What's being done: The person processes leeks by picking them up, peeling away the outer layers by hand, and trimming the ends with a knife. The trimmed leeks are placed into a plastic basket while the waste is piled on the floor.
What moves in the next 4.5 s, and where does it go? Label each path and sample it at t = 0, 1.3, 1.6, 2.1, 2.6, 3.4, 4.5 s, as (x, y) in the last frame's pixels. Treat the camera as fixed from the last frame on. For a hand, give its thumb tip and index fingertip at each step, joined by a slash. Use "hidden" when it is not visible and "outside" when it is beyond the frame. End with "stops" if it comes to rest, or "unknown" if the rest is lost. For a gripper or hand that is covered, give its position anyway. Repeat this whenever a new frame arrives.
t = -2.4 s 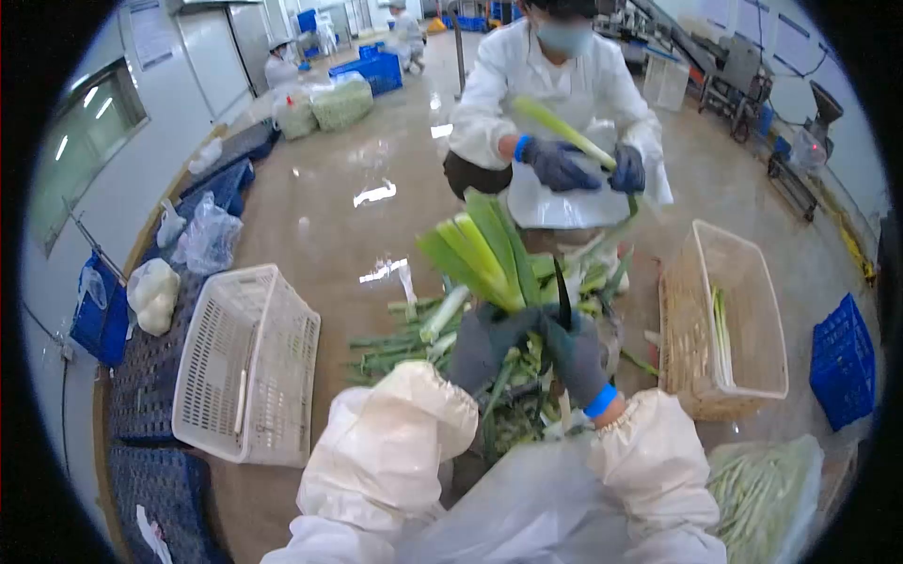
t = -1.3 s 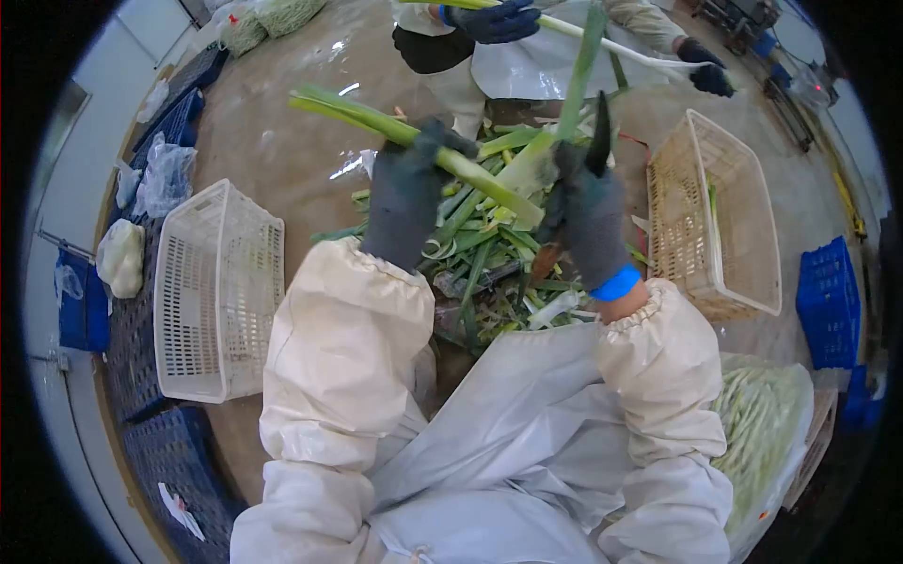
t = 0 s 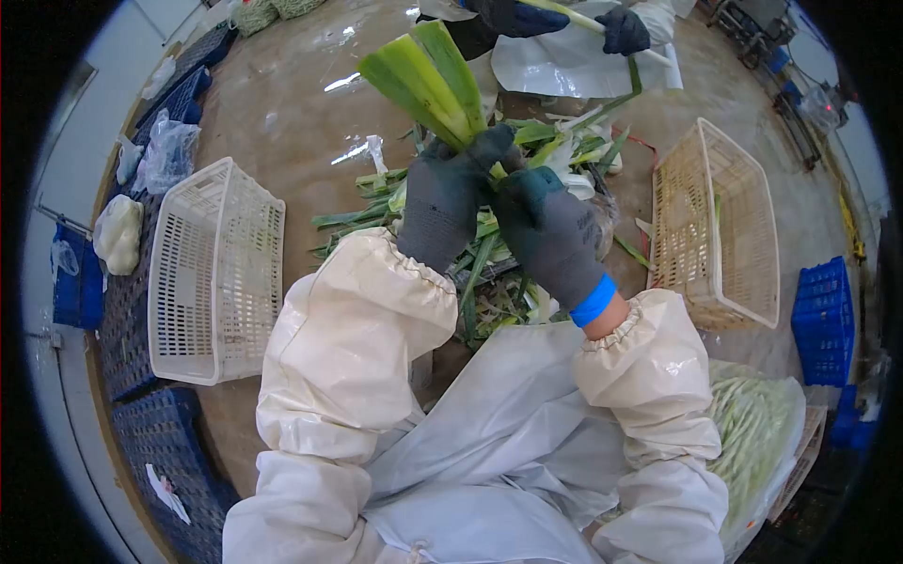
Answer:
leek: (468, 144) (319, 132) (382, 124) (399, 127) (450, 138) (385, 144) (500, 158)
curved knife with wooden handle: hidden (752, 176) (650, 132) (524, 189) (506, 171) (617, 141) (590, 158)
left hand: (498, 133)/(496, 134) (307, 101)/(282, 110) (347, 92)/(347, 94) (376, 93)/(401, 101) (465, 125)/(489, 135) (335, 92)/(384, 87) (525, 180)/(517, 152)
right hand: (505, 202)/(511, 186) (708, 135)/(718, 132) (611, 149)/(626, 124) (513, 215)/(519, 185) (517, 200)/(521, 183) (585, 160)/(581, 151) (542, 180)/(548, 161)

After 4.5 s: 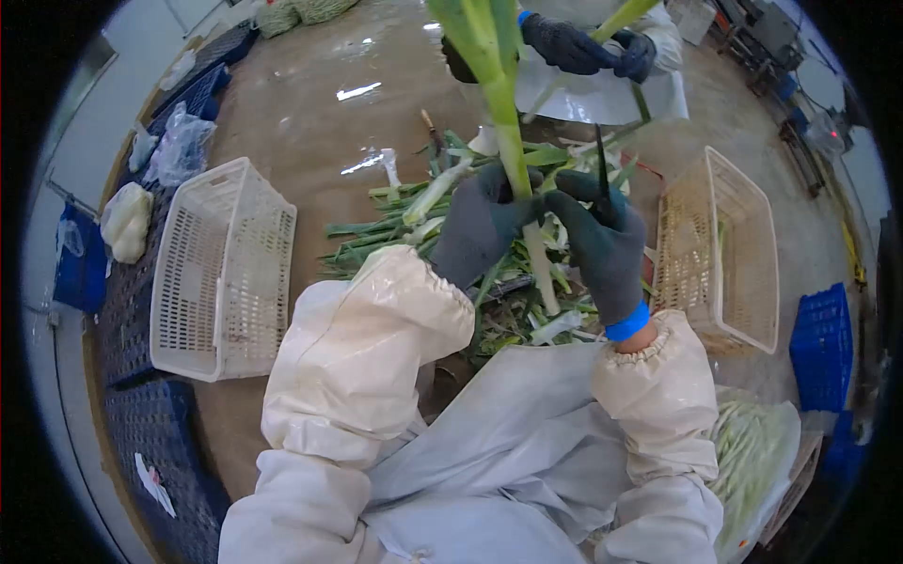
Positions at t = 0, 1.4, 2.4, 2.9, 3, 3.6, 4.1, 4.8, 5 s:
leek: (519, 180) (562, 209) (484, 165) (376, 167) (371, 174) (394, 154) (431, 162) (461, 181) (475, 191)
curved knife with wooden handle: (604, 186) (629, 184) (648, 187) (748, 224) (756, 229) (660, 170) (574, 208) (549, 218) (596, 196)
left hand: (542, 203)/(535, 176) (578, 247)/(575, 223) (489, 143)/(506, 136) (298, 122)/(325, 114) (292, 122)/(322, 116) (371, 118)/(399, 92) (415, 128)/(454, 94) (463, 126)/(490, 135) (495, 146)/(505, 149)
right hand: (559, 204)/(565, 186) (605, 185)/(598, 197) (615, 179)/(610, 184) (755, 188)/(737, 179) (766, 193)/(750, 184) (631, 180)/(642, 160) (542, 223)/(537, 215) (523, 228)/(520, 219) (553, 205)/(554, 187)

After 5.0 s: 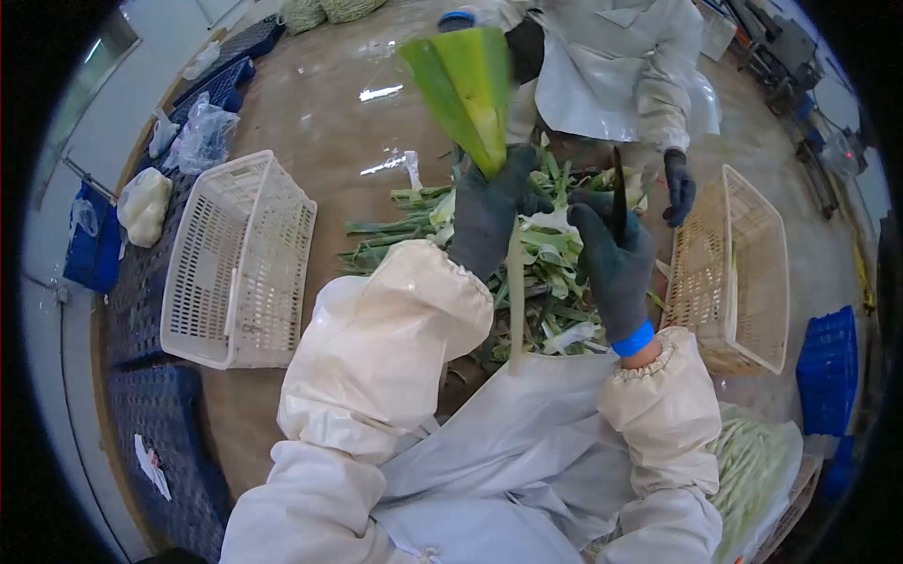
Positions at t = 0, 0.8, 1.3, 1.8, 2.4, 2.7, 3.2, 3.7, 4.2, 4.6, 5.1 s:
leek: (504, 197) (583, 219) (595, 256) (583, 225) (579, 230) (583, 229) (584, 232) (583, 225) (575, 217) (571, 233) (593, 222)
curved knife with wooden handle: (619, 209) (638, 213) (683, 198) (657, 207) (622, 204) (642, 203) (634, 204) (639, 215) (651, 207) (624, 207) (652, 202)
left hand: (525, 155)/(533, 158) (586, 233)/(587, 218) (587, 210)/(602, 275) (594, 225)/(599, 213) (587, 231)/(593, 213) (592, 224)/(599, 216) (595, 224)/(599, 213) (589, 216)/(600, 215) (571, 191)/(588, 219) (571, 204)/(585, 230) (593, 216)/(601, 229)
right hand: (578, 215)/(580, 198) (608, 203)/(600, 206) (659, 189)/(641, 208) (611, 204)/(618, 187) (591, 217)/(599, 213) (601, 209)/(607, 209) (603, 213)/(606, 216) (602, 221)/(606, 220) (609, 214)/(613, 197) (582, 224)/(588, 221) (625, 203)/(627, 206)

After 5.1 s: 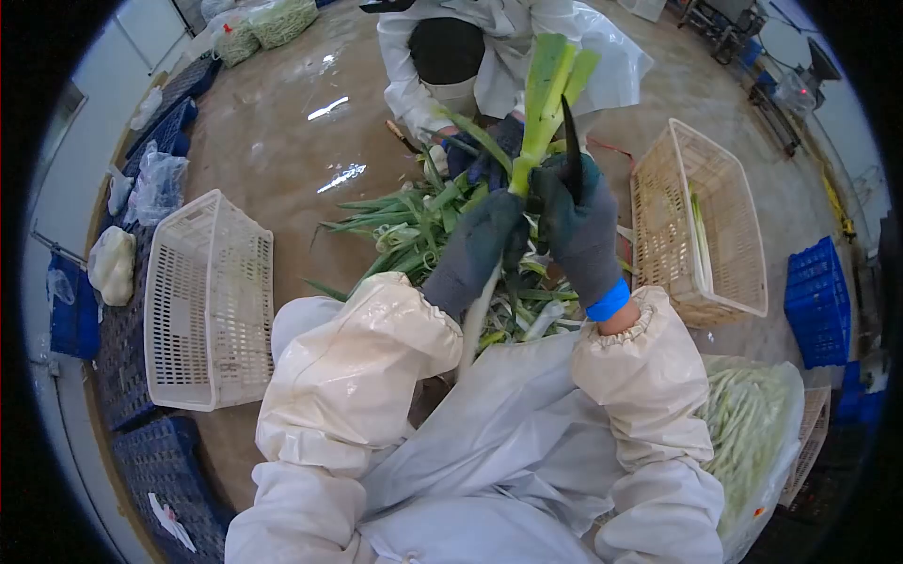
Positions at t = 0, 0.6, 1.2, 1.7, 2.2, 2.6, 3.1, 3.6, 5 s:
leek: (514, 200) (508, 199) (499, 193) (519, 206) (511, 212) (508, 212) (468, 217) (491, 206) (499, 217)
curved knife with wooden handle: (573, 166) (603, 163) (627, 161) (580, 176) (571, 182) (571, 172) (573, 169) hidden (557, 178)
left hand: (512, 194)/(527, 206) (507, 217)/(511, 188) (516, 202)/(520, 202) (524, 222)/(518, 190) (521, 216)/(515, 189) (528, 204)/(535, 208) (455, 153)/(480, 221) (474, 164)/(510, 198) (499, 194)/(516, 186)
right hand: (543, 174)/(547, 176) (520, 189)/(537, 174) (581, 157)/(581, 159) (540, 168)/(540, 164) (539, 179)/(524, 188) (552, 170)/(539, 204) (549, 167)/(540, 179) (503, 203)/(517, 174) (515, 192)/(516, 184)

